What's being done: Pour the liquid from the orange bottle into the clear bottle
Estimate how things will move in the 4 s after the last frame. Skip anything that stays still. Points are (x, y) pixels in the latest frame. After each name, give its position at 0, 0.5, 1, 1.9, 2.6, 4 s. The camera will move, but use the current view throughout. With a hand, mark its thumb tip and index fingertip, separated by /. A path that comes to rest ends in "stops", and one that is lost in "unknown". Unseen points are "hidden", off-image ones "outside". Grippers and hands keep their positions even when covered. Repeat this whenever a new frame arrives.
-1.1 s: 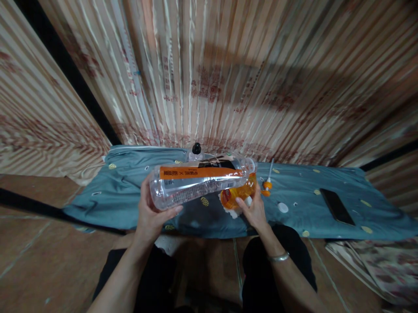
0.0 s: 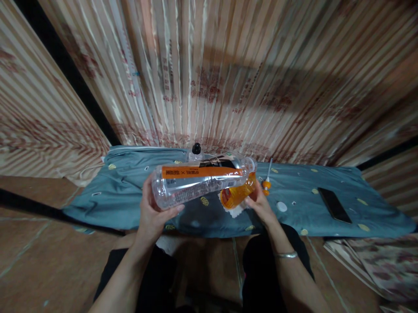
right hand: (243, 197)/(246, 175) (226, 201)/(230, 189) stops

